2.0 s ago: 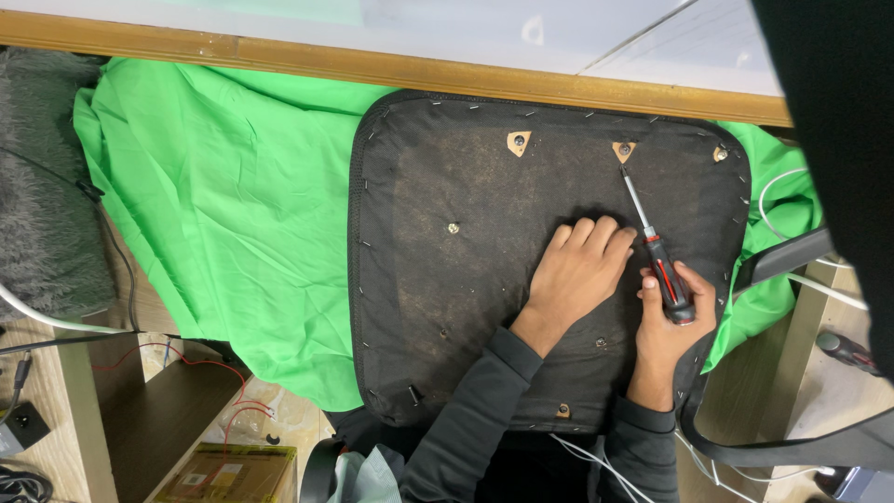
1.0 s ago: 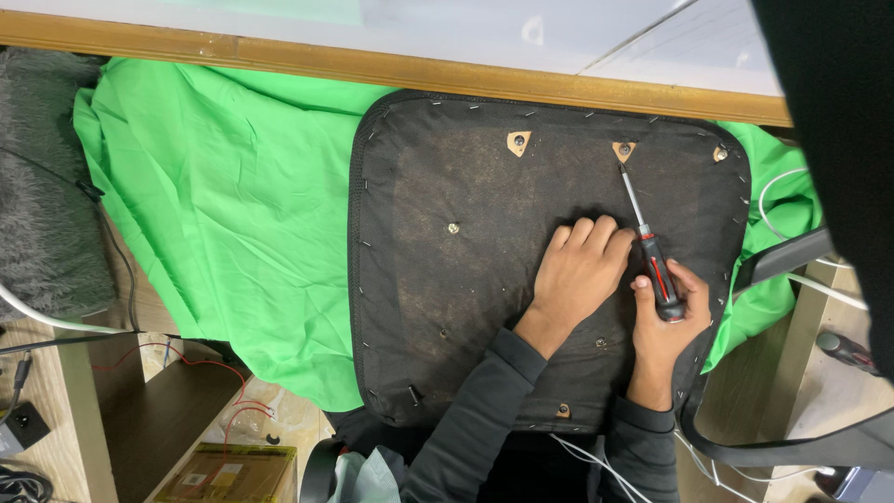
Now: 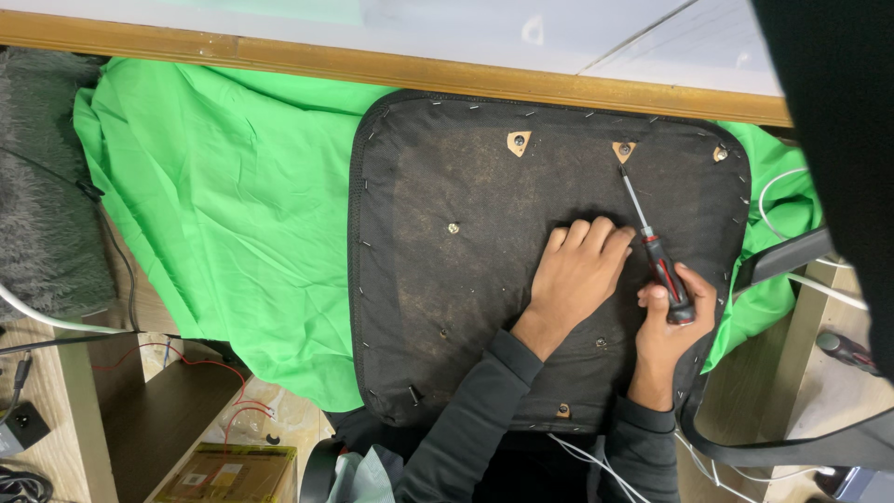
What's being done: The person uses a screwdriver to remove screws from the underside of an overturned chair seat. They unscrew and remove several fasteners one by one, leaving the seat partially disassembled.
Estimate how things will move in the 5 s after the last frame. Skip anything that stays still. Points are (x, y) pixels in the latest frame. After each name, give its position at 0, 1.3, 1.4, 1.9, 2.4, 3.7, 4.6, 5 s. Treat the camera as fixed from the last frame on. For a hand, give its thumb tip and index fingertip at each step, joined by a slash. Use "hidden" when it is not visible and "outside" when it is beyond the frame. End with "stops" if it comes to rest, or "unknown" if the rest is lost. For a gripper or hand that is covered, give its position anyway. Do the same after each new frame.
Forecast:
red and black screwdriver: (657, 251) (712, 286) (715, 286) (729, 289) (716, 300) (709, 269) (712, 257) (709, 250)
right hand: (655, 286)/(678, 270) (679, 289)/(704, 267) (679, 276)/(689, 266) (717, 272)/(724, 258) (688, 275)/(721, 266) (659, 253)/(685, 249) (654, 243)/(666, 244) (658, 245)/(663, 242)

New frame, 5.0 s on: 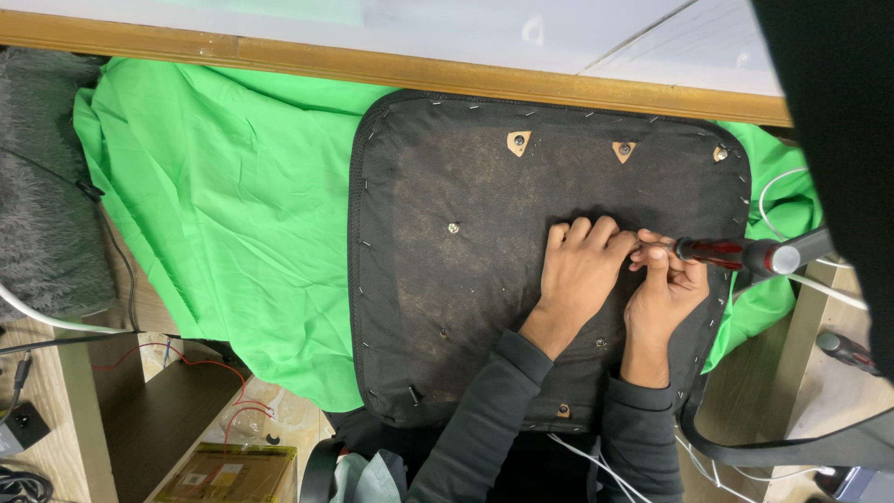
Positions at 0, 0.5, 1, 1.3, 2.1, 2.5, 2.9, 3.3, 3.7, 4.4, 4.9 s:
red and black screwdriver: (710, 250) (709, 270) (687, 258) (705, 256) (715, 264) (673, 267) (697, 268) (694, 275) (700, 271) (709, 276) (694, 275)
right hand: (658, 244)/(663, 241) (646, 246)/(656, 249) (642, 245)/(653, 244) (650, 242)/(658, 245) (650, 245)/(661, 245) (634, 246)/(646, 248) (643, 246)/(656, 247) (639, 246)/(655, 251) (641, 246)/(656, 248) (643, 247)/(667, 249) (636, 246)/(655, 253)

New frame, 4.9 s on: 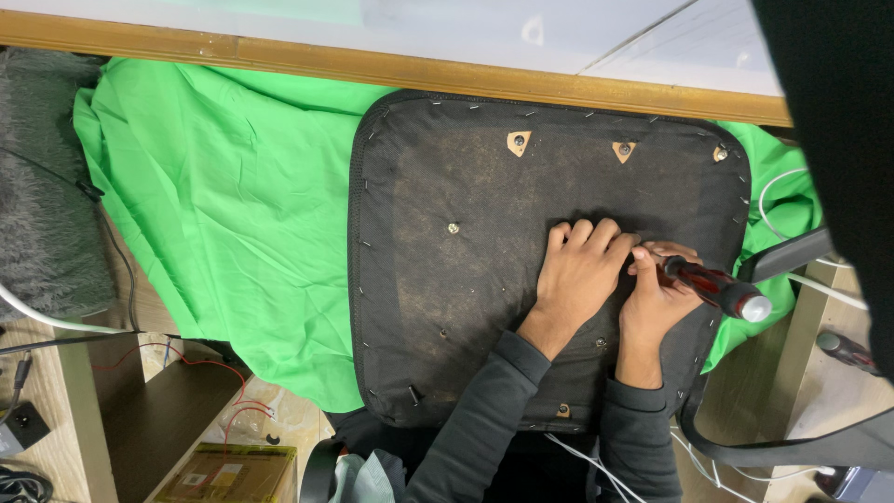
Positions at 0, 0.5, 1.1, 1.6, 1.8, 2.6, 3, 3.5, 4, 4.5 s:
red and black screwdriver: (694, 275) (709, 267) (716, 262) (723, 266) (720, 267) (711, 271) (708, 269) (701, 278) (698, 274) (684, 282)
right hand: (636, 247)/(656, 253) (646, 246)/(657, 249) (649, 245)/(659, 248) (656, 247)/(666, 249) (656, 248)/(669, 247) (647, 248)/(658, 247) (647, 248)/(658, 249) (646, 250)/(658, 250) (648, 251)/(654, 249) (641, 255)/(658, 259)

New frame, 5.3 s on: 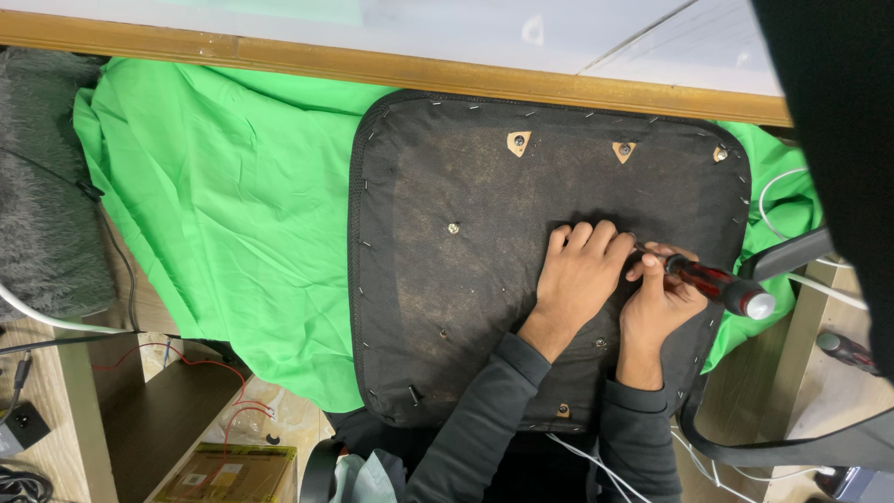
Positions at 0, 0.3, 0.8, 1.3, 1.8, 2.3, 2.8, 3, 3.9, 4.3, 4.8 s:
red and black screwdriver: (697, 274) (702, 274) (712, 271) (705, 278) (714, 271) (711, 267) (708, 270) (706, 270) (736, 260) (740, 270) (731, 299)
right hand: (649, 251)/(657, 250) (653, 251)/(659, 251) (659, 252)/(668, 255) (649, 251)/(658, 250) (655, 251)/(667, 249) (657, 251)/(665, 254) (653, 251)/(663, 250) (652, 251)/(662, 251) (670, 244)/(687, 241) (677, 250)/(748, 240) (698, 261)/(733, 252)

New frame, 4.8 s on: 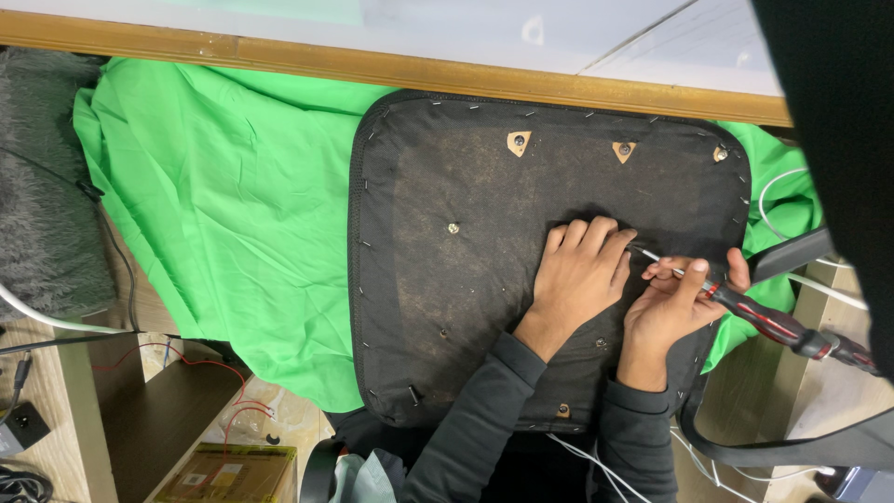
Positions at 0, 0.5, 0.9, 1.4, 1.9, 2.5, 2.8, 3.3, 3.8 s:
red and black screwdriver: (731, 299) (728, 302) (725, 299) (727, 298) (731, 307) (726, 310) (720, 309) (716, 310) (727, 289)
right hand: (698, 261)/(733, 252) (699, 262)/(730, 256) (694, 259)/(720, 249) (691, 260)/(711, 251) (716, 276)/(745, 262) (711, 282)/(751, 271) (700, 277)/(746, 272) (692, 275)/(748, 276) (664, 264)/(738, 266)

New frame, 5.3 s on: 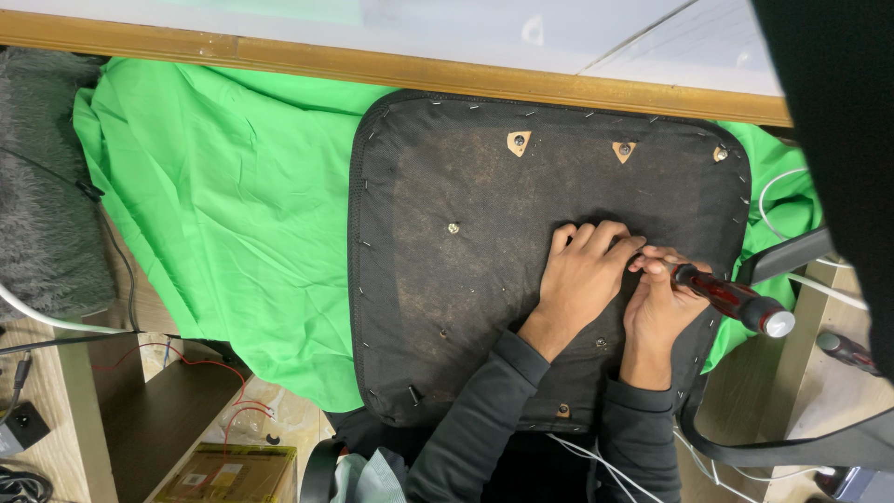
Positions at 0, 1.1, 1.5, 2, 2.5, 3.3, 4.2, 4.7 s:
red and black screwdriver: (708, 285) (709, 278) (713, 278) (744, 284) (644, 209) (643, 214) (636, 217) (636, 217)
right hand: (652, 258)/(670, 260) (655, 258)/(666, 255) (658, 258)/(664, 252) (679, 258)/(677, 270) (655, 251)/(695, 242) (664, 246)/(669, 245) (655, 252)/(657, 252) (640, 248)/(643, 241)

